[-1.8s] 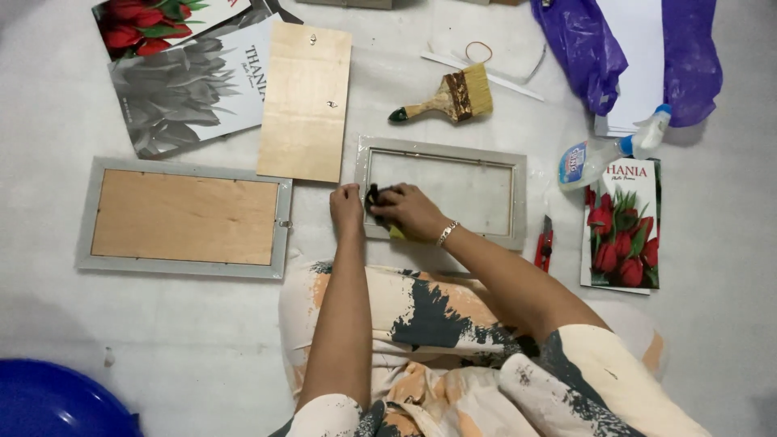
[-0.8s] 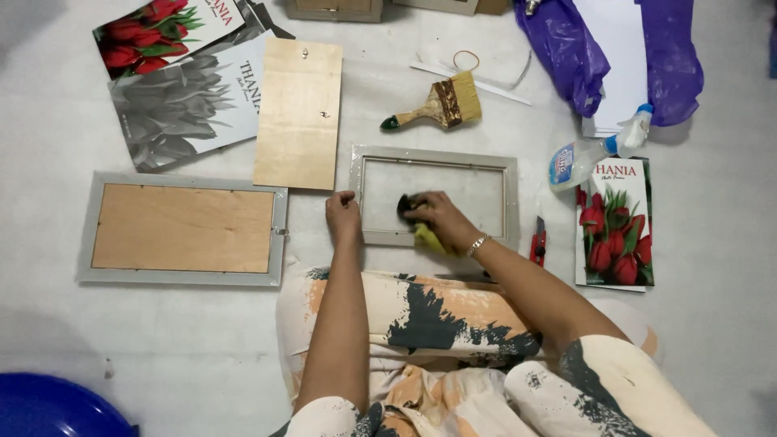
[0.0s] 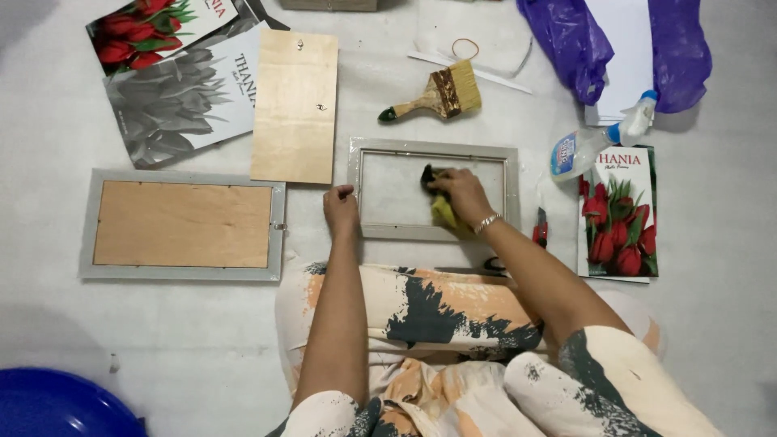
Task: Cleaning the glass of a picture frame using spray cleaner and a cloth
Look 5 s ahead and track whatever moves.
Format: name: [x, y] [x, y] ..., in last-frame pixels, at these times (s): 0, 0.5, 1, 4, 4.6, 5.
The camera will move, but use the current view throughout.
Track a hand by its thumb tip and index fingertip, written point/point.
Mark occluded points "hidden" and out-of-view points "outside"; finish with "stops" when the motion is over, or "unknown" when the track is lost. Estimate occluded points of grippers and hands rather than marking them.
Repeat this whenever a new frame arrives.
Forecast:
yellow and black cloth: [443, 200] [458, 233] [467, 186] [498, 232] [492, 235] [487, 201]
right hand: [435, 200]/[431, 188] [460, 229]/[448, 227] [476, 173]/[457, 169] unknown

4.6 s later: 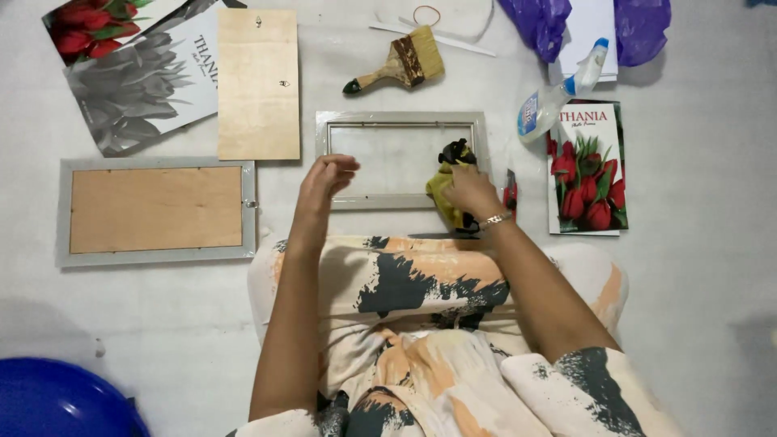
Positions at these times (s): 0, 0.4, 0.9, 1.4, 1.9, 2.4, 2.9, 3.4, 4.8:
yellow and black cloth: [453, 185] [452, 157] [456, 182] [463, 191] [468, 188] [386, 178] [429, 182] [340, 175] [348, 171]
left hand: [332, 165]/[350, 159] [327, 186]/[308, 169] [330, 190]/[315, 169] [328, 188]/[314, 168] [328, 188]/[313, 168] [331, 191]/[317, 171] [332, 190]/[319, 171] [317, 168]/[317, 171] [323, 186]/[319, 171]
right hand: [440, 188]/[450, 168] [441, 160]/[449, 135] [461, 187]/[448, 182] [460, 188]/[452, 185] [466, 183]/[457, 180] [379, 185]/[375, 179] [426, 189]/[418, 182] [334, 186]/[332, 181] [350, 186]/[348, 183]

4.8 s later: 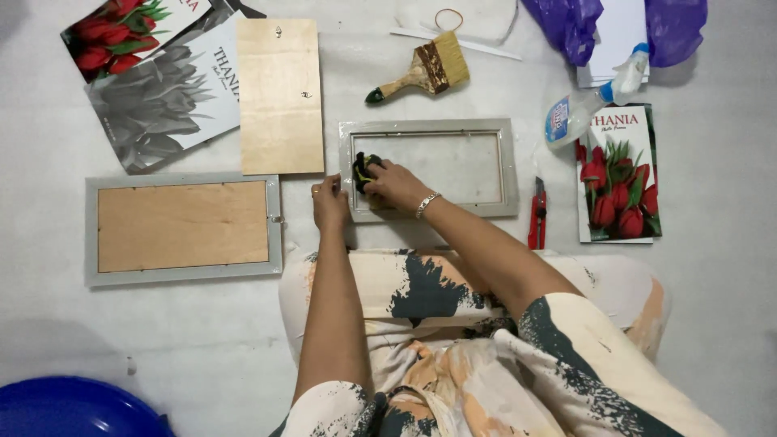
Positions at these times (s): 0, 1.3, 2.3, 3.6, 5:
yellow and black cloth: [371, 180] [486, 177] [479, 158] [415, 155] [376, 154]
right hand: [373, 195]/[371, 192] [487, 190]/[486, 193] [476, 154]/[474, 143] [401, 172]/[396, 165] [361, 169]/[358, 154]

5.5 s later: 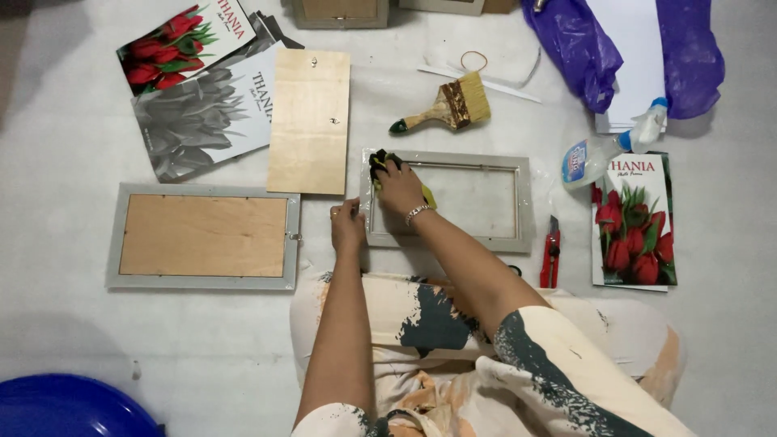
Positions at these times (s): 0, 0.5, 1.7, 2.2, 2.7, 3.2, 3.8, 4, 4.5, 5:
yellow and black cloth: [395, 178] [430, 186] [394, 200] [492, 194] [401, 200] [469, 211] [412, 211] [386, 208] [444, 210] [473, 211]
right hand: [382, 188]/[380, 173] [426, 205]/[423, 183] [389, 218]/[386, 207] [495, 209]/[481, 197] [389, 214]/[386, 207] [476, 222]/[464, 218] [406, 227]/[406, 216] [376, 227]/[377, 216] [439, 229]/[438, 221] [468, 223]/[466, 218]

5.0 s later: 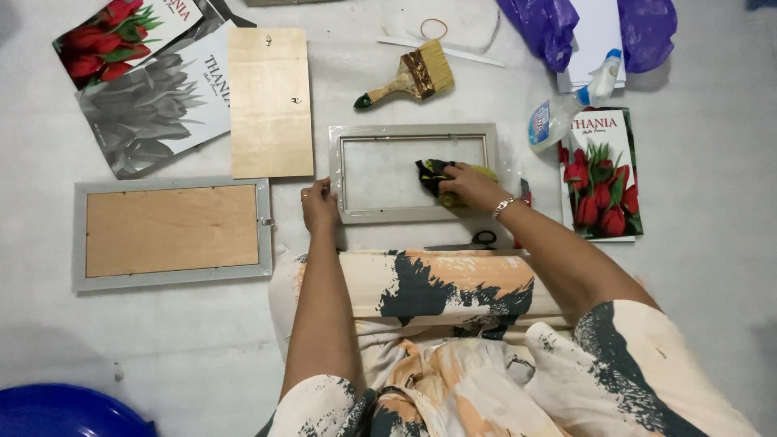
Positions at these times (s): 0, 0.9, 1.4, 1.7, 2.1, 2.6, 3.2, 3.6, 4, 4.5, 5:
yellow and black cloth: [449, 182] [364, 188] [404, 183] [470, 180] [475, 179] [414, 183] [354, 182] [359, 152] [391, 187] [397, 159] [436, 154]
right hand: [445, 195]/[443, 190] [359, 203]/[360, 201] [407, 197]/[403, 197] [473, 200]/[471, 198] [480, 195]/[474, 197] [414, 197]/[410, 197] [353, 203]/[355, 197] [354, 154]/[353, 145] [396, 203]/[391, 195] [388, 163]/[385, 154] [428, 155]/[426, 147]

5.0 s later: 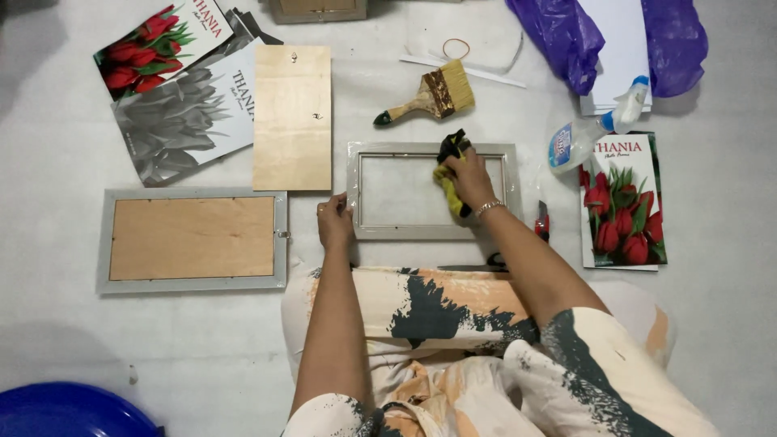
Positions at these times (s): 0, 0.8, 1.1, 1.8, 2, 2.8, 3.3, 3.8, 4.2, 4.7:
yellow and black cloth: [454, 174] [474, 172] [482, 212] [470, 192] [392, 204] [434, 188] [443, 182] [421, 193] [398, 186] [438, 185]
left hand: [351, 211]/[346, 197] [349, 212]/[345, 197] [350, 211]/[345, 197] [350, 210]/[345, 197] [347, 213]/[343, 199] [439, 198]/[441, 184] [448, 188]/[448, 179] [422, 194]/[437, 177] [405, 185]/[403, 168] [444, 185]/[429, 165]
right hand: [447, 174]/[445, 166] [473, 170]/[469, 164] [481, 224]/[476, 214] [465, 196]/[467, 177] [392, 203]/[388, 184] [488, 204]/[487, 199] [504, 189]/[510, 180] [512, 188]/[514, 177] [503, 186]/[502, 178] [502, 186]/[500, 179]

